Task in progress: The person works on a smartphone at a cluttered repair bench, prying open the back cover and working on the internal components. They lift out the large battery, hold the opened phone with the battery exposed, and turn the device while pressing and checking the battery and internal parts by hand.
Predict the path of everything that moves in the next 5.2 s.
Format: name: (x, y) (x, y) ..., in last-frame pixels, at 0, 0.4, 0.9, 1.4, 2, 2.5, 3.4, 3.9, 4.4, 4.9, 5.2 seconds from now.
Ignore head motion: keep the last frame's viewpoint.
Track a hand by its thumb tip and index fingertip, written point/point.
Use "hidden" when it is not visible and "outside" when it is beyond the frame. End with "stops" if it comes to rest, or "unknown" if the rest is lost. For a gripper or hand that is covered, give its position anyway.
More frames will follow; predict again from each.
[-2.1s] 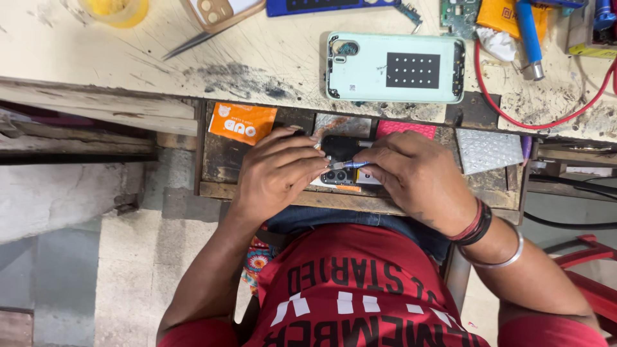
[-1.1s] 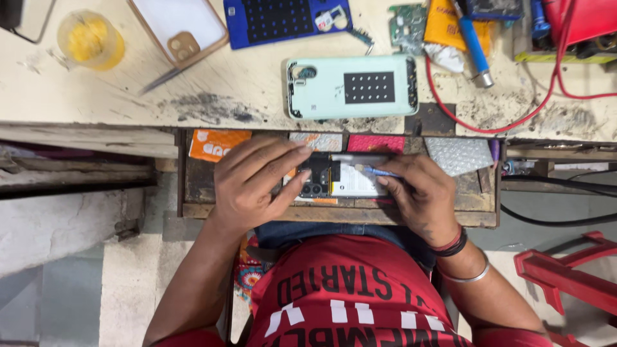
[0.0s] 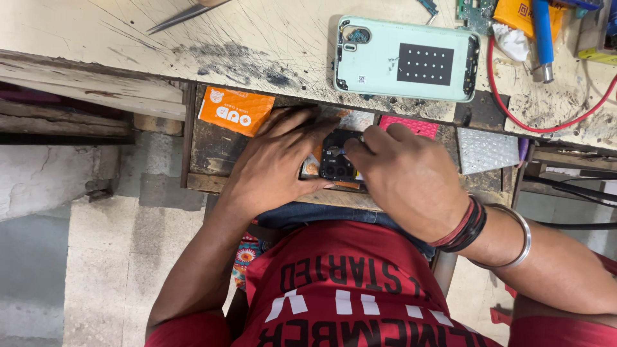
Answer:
blue precision screwdriver: (343, 150) hidden hidden hidden hidden hidden hidden hidden (361, 152) (369, 156) (366, 158)
left hand: (327, 189)/(332, 119) (327, 179)/(331, 127) (316, 173)/(323, 128) (316, 181)/(309, 128) (316, 179)/(309, 121) (313, 175)/(308, 123) (317, 178)/(311, 123) (323, 185)/(323, 117) (326, 171)/(325, 127) (321, 152)/(317, 146) (310, 152)/(312, 143)
right hand: (367, 167)/(357, 155) (326, 174)/(336, 160) (319, 175)/(327, 155) (320, 177)/(325, 158) (321, 165)/(328, 151) (322, 175)/(327, 162) (324, 168)/(333, 155) (333, 172)/(334, 154) (377, 159)/(364, 145) (376, 162)/(376, 150) (373, 164)/(375, 153)

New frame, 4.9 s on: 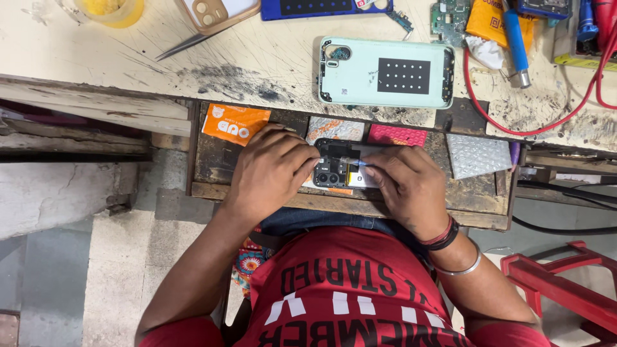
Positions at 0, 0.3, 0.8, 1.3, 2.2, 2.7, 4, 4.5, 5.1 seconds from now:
blue precision screwdriver: (362, 164) (360, 166) (360, 166) (362, 167) (350, 184) hidden hidden hidden hidden
left hand: (316, 161)/(313, 156) (308, 162)/(309, 154) (345, 131)/(338, 126) (346, 96)/(365, 78) (328, 195)/(331, 135) (324, 188)/(332, 140) (316, 194)/(329, 142) stops
right hand: (369, 170)/(369, 158) (367, 171)/(368, 161) (364, 174)/(364, 162) (366, 174)/(367, 162) (379, 199)/(357, 180) (350, 218)/(350, 200) (336, 213)/(348, 198) (335, 213)/(337, 192) (343, 204)/(353, 192)

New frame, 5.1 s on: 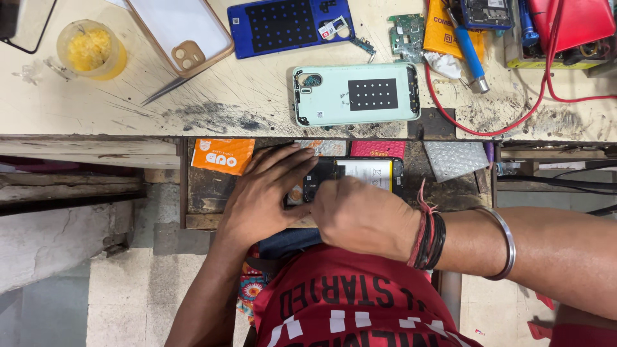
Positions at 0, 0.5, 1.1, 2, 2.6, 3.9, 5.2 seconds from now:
blue precision screwdriver: hidden hidden hidden hidden (336, 197) (377, 179) hidden
left hand: (309, 210)/(313, 159) (308, 210)/(311, 157) (310, 209)/(312, 157) (315, 208)/(315, 157) (317, 210)/(317, 163) (319, 128)/(326, 106) (313, 206)/(308, 152)
right hand: (333, 219)/(341, 207) (332, 223)/(336, 209) (336, 222)/(341, 208) (348, 210)/(344, 200) (364, 210)/(342, 199) (382, 183)/(381, 173) (323, 204)/(328, 190)

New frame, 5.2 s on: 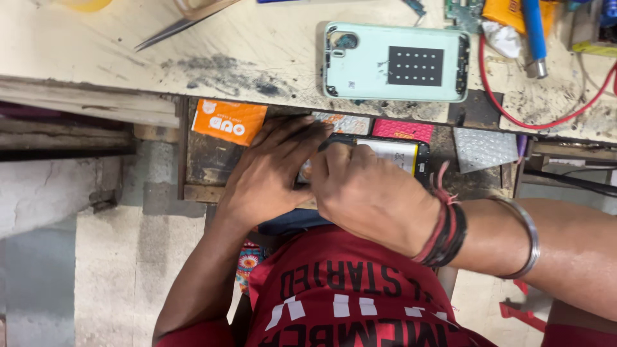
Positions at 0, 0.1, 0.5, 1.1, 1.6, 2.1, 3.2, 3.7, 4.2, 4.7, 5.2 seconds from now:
blue precision screwdriver: hidden hidden hidden hidden hidden hidden hidden hidden (351, 164) (353, 167) (394, 163)
left hand: (324, 187)/(324, 126) (319, 190)/(324, 128) (320, 190)/(323, 128) (312, 187)/(322, 126) (318, 188)/(317, 134) (314, 182)/(317, 133) (314, 185)/(319, 128) (319, 189)/(322, 127) (322, 175)/(318, 153) (319, 170)/(315, 162) (349, 130)/(352, 121)
right hand: (337, 188)/(344, 172) (328, 190)/(339, 177) (325, 183)/(334, 163) (311, 190)/(327, 165) (307, 191)/(325, 166) (322, 192)/(324, 172) (328, 189)/(337, 177) (342, 181)/(346, 167) (371, 174)/(352, 158) (359, 176)/(355, 160) (393, 167)/(397, 156)

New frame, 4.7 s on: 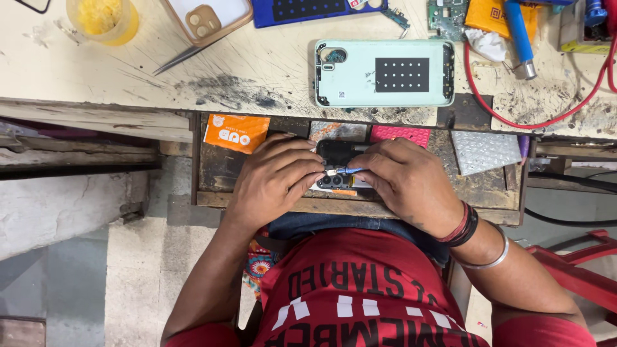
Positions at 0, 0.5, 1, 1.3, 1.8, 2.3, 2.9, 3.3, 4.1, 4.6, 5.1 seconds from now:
blue precision screwdriver: (353, 171) (394, 167) (397, 165) (376, 177) (341, 184) hidden hidden hidden hidden hidden hidden
left hand: (321, 175)/(318, 167) (344, 135)/(346, 127) (339, 130)/(348, 115) (326, 200)/(328, 142) (328, 194)/(335, 140) (320, 191)/(333, 141) (319, 185)/(331, 141) (320, 185)/(330, 142) (317, 187)/(328, 140) (319, 188)/(327, 142) (312, 181)/(323, 140)
right hand: (360, 179)/(355, 164) (393, 170)/(397, 159) (396, 169)/(399, 160) (390, 186)/(379, 175) (366, 202)/(347, 181) (345, 210)/(351, 196) (330, 208)/(344, 195) (325, 221)/(333, 199) (319, 222)/(322, 199) (314, 213)/(318, 190) (313, 213)/(324, 195)

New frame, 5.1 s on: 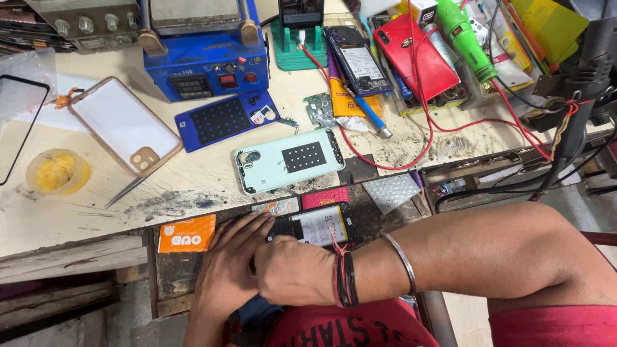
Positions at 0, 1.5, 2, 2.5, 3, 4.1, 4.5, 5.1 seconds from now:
blue precision screwdriver: hidden hidden hidden hidden (296, 241) (368, 205) (363, 206) (363, 208)
left hand: (268, 258)/(268, 219) (278, 269)/(268, 217) (274, 266)/(270, 218) (284, 263)/(274, 216) (281, 256)/(276, 240) (252, 172)/(271, 154) (294, 264)/(280, 220) (293, 267)/(279, 214)
right hand: (274, 287)/(280, 267) (280, 278)/(284, 260) (289, 280)/(288, 267) (307, 262)/(292, 257) (311, 243)/(302, 235) (369, 208)/(369, 199) (363, 222)/(365, 205) (330, 259)/(305, 238)

